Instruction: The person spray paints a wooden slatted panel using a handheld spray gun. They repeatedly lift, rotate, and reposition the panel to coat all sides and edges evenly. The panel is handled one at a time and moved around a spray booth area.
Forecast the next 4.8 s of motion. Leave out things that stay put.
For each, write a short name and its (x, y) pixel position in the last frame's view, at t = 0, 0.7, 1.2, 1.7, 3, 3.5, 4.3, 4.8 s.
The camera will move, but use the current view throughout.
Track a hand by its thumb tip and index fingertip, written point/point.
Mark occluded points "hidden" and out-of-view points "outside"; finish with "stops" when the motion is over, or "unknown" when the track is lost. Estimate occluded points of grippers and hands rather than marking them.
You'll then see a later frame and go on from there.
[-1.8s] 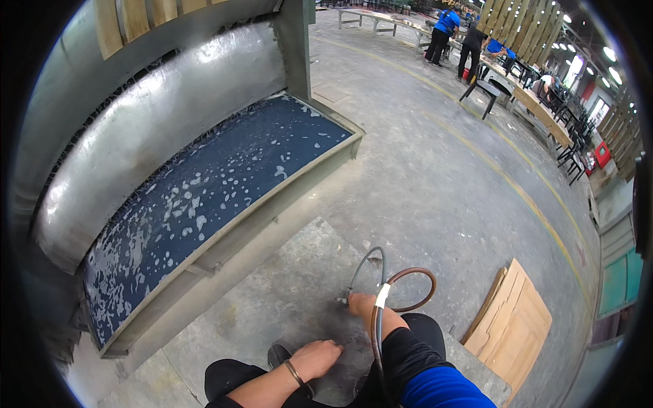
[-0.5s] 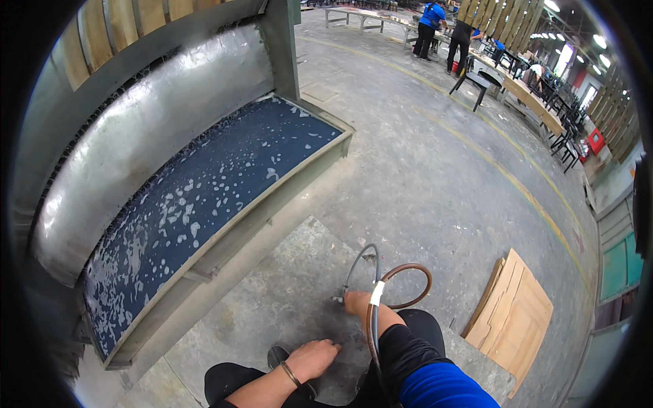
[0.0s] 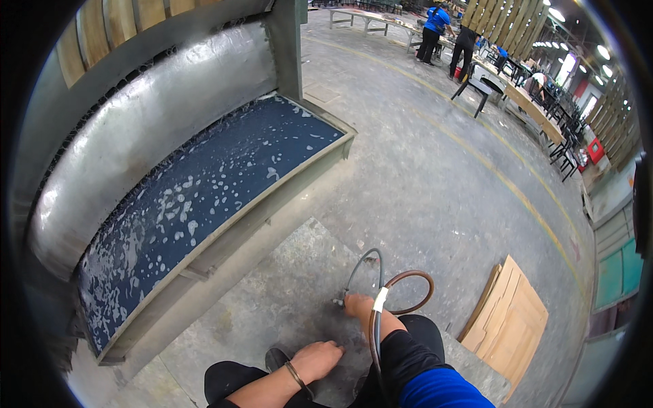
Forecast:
metal spray gun with hose: (342, 300) (342, 302) (459, 377) hidden hidden (516, 384) outside (526, 391)
left hand: (329, 357)/(337, 354) (348, 367)/(353, 365) outside unknown
right hand: (348, 309)/(349, 303) (348, 309)/(351, 309) (462, 388)/(457, 377) (510, 407)/(499, 401) unknown

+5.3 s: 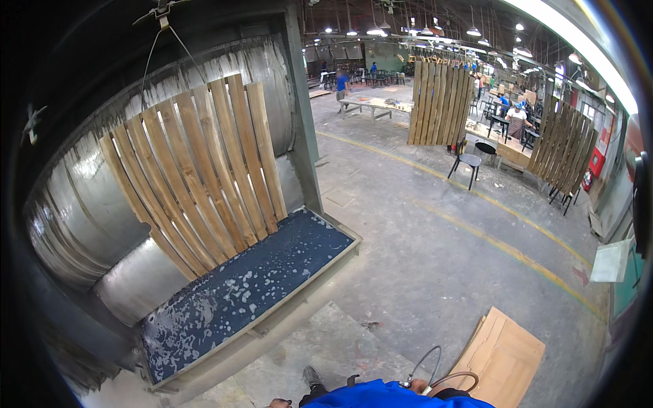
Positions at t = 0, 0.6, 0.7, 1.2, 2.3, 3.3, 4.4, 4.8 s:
metal spray gun with hose: (406, 385) (409, 382) (410, 384) (414, 387) (254, 364) (262, 387) outside outside
wooden slatted panel: (199, 175) (199, 175) (199, 175) (199, 175) (199, 175) (166, 205) (192, 315) (191, 299)
left hand: (293, 394)/(289, 394) (302, 392)/(301, 394) (301, 393)/(300, 396) (303, 402)/(300, 405) (209, 348)/(210, 345) (192, 313)/(194, 306) outside/(224, 386) outside/(260, 403)
right hand: (398, 390)/(407, 390) (402, 389)/(409, 389) (404, 391)/(410, 391) (408, 390)/(417, 391) (254, 363)/(259, 370) (260, 393)/(262, 393) outside outside

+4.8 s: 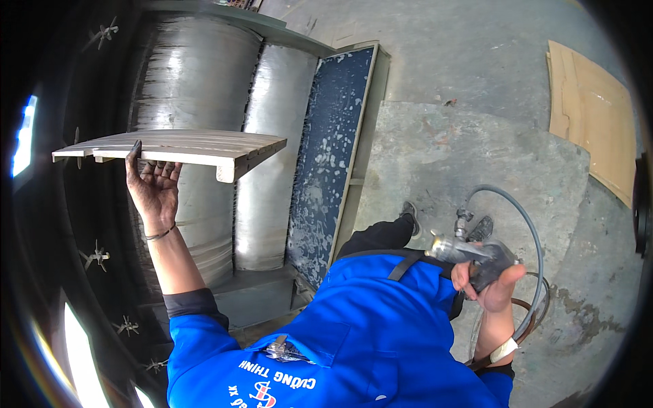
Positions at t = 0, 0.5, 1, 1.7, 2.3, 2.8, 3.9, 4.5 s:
metal spray gun with hose: (474, 255) (448, 207) (445, 228) (312, 225) (240, 205) (209, 175) (227, 101) (266, 163)
wooden slatted panel: (179, 149) (168, 163) (178, 163) (211, 170) (209, 159) (199, 151) (196, 158) (195, 155)
left hand: (134, 148)/(156, 143) (79, 172)/(108, 160) (171, 168)/(186, 166) (230, 190)/(242, 186) (241, 182)/(247, 179) (239, 174)/(245, 169) (245, 153)/(251, 152) (284, 172)/(288, 171)
right hand: (532, 273)/(462, 246) (483, 201)/(448, 224) (485, 233)/(444, 252) (295, 241)/(328, 223) (215, 223)/(251, 197) (179, 193)/(219, 165) (213, 95)/(239, 98) (264, 157)/(273, 170)

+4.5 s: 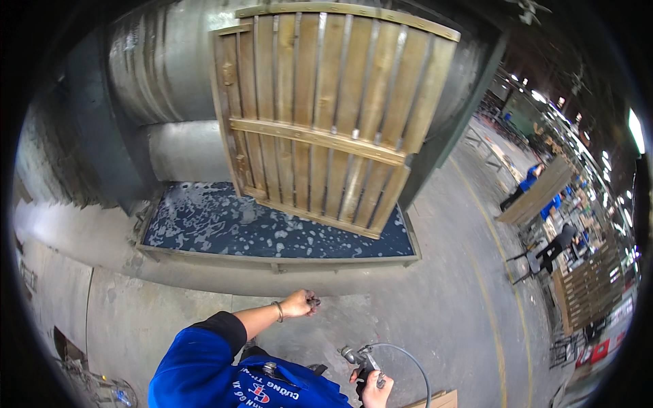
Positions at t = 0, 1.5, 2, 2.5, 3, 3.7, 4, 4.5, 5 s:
metal spray gun with hose: (362, 363) (330, 89) (473, 151) (295, 284) (259, 274) (272, 262) (304, 268) (363, 290) (357, 299)
wooden slatted panel: (321, 128) (302, 121) (300, 127) (265, 135) (240, 137) (244, 130) (252, 124) (258, 114) (255, 113)
left hand: (317, 302)/(318, 304) (215, 177)/(213, 163) (214, 177)/(212, 169) (189, 179)/(187, 177) (174, 180)/(175, 179) (178, 180)/(180, 180) (177, 178)/(179, 178) (176, 178)/(178, 177) (177, 175)/(178, 171)
right hand: (374, 367)/(359, 378) (328, 40)/(350, 90) (479, 117)/(499, 164) (304, 302)/(300, 285) (258, 285)/(259, 270) (272, 274)/(272, 260) (323, 295)/(306, 267) (373, 325)/(365, 287) (362, 304)/(359, 298)

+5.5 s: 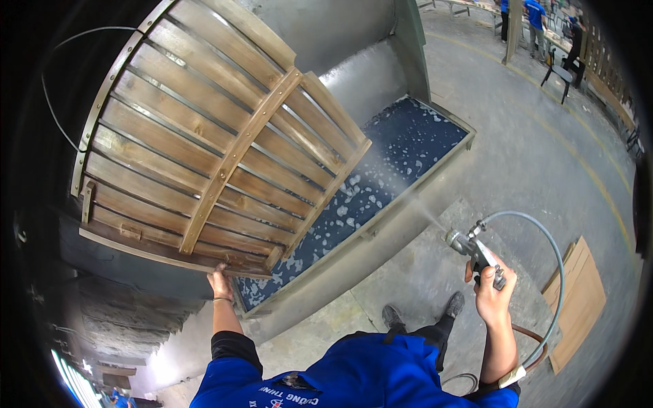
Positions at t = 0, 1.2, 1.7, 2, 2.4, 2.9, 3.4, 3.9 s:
metal spray gun with hose: (476, 253) (409, 264) (387, 272) (383, 268) (342, 241) (157, 237) (364, 255) (411, 233)
wooden slatted panel: (219, 148) (225, 167) (229, 171) (231, 167) (227, 152) (222, 149) (230, 175) (219, 184)
left hand: (223, 265)/(219, 259) (230, 262)/(227, 258) (208, 271)/(219, 258) (206, 267)/(213, 260) (207, 267)/(219, 261) (215, 265)/(227, 260) (208, 275)/(215, 268) (198, 280)/(209, 274)
right hand: (484, 265)/(474, 242) (427, 278)/(414, 254) (405, 278)/(390, 268) (397, 259)/(398, 279) (353, 223)/(355, 252) (149, 363)/(176, 188) (368, 266)/(372, 254) (417, 233)/(410, 235)

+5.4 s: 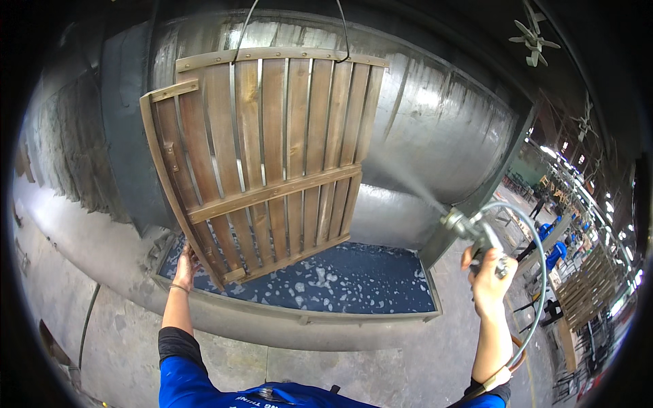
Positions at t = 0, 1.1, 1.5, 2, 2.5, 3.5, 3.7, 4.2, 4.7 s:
metal spray gun with hose: (476, 236) (406, 255) (487, 168) (522, 159) (513, 107) (428, 1) (559, 305) (393, 401) (419, 356)
wooden slatted panel: (273, 168) (251, 159) (255, 166) (247, 176) (250, 155) (229, 119) (235, 128) (220, 160) (215, 158)
left hand: (185, 242)/(195, 240) (192, 247)/(194, 244) (195, 256)/(194, 254) (219, 285)/(220, 280) (251, 268)/(239, 257) (241, 220)/(235, 220) (260, 219)/(250, 220) (217, 218)/(174, 209) (170, 211)/(140, 200)
right hand: (491, 246)/(476, 256) (440, 285)/(405, 256) (515, 171)/(479, 174) (548, 157)/(515, 173) (579, 107)/(503, 118) outside/(418, 33) unknown

